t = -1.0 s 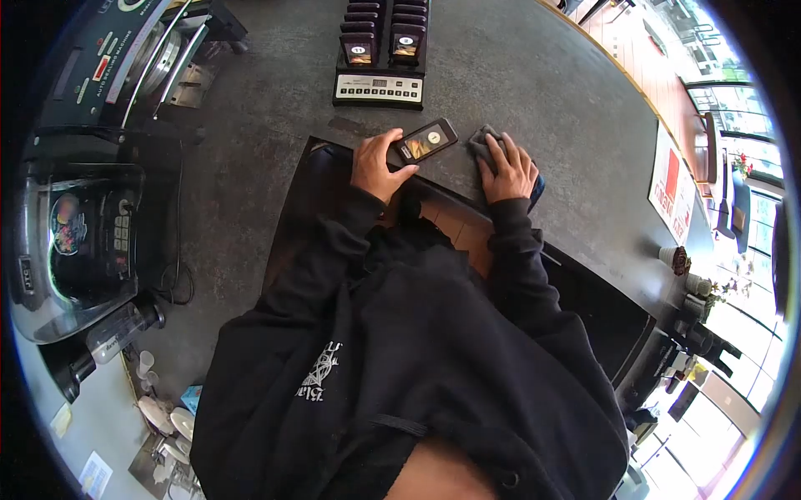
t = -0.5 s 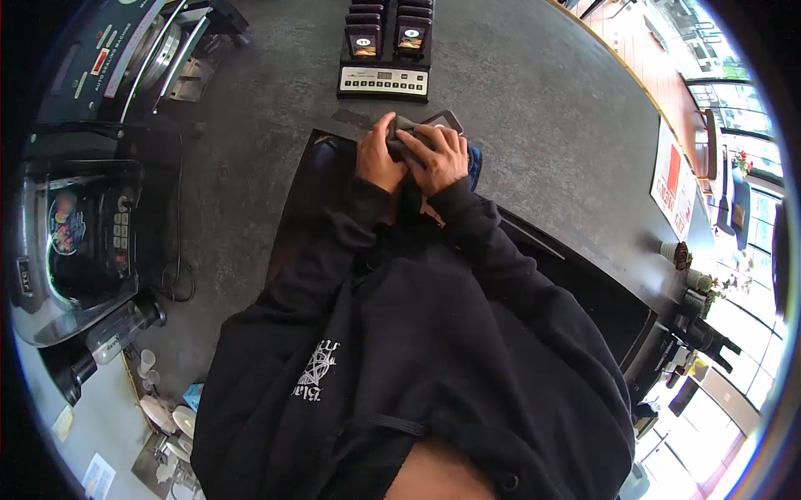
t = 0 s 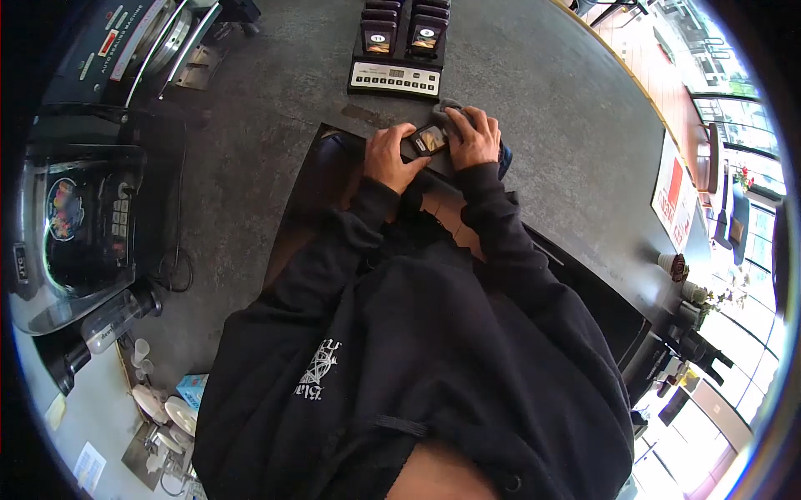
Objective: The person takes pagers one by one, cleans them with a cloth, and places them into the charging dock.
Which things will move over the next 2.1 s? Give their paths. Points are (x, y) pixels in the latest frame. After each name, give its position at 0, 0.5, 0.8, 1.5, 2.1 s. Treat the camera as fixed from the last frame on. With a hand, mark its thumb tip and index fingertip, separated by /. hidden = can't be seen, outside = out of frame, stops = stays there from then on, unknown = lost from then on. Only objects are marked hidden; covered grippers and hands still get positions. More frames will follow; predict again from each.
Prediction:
black pager with picture label: (429, 139) (446, 143) (457, 147) (444, 140) (425, 147)
gray and blue cleaning cloth: (472, 132) (497, 130) (503, 131) (492, 134) (469, 157)
left hand: (426, 158)/(412, 125) (430, 165)/(424, 144) (442, 157)/(436, 144) (428, 141)/(418, 127) (423, 162)/(414, 122)
right hand: (449, 129)/(447, 111) (483, 120)/(489, 106) (493, 124)/(503, 112) (470, 125)/(479, 106) (428, 151)/(434, 131)

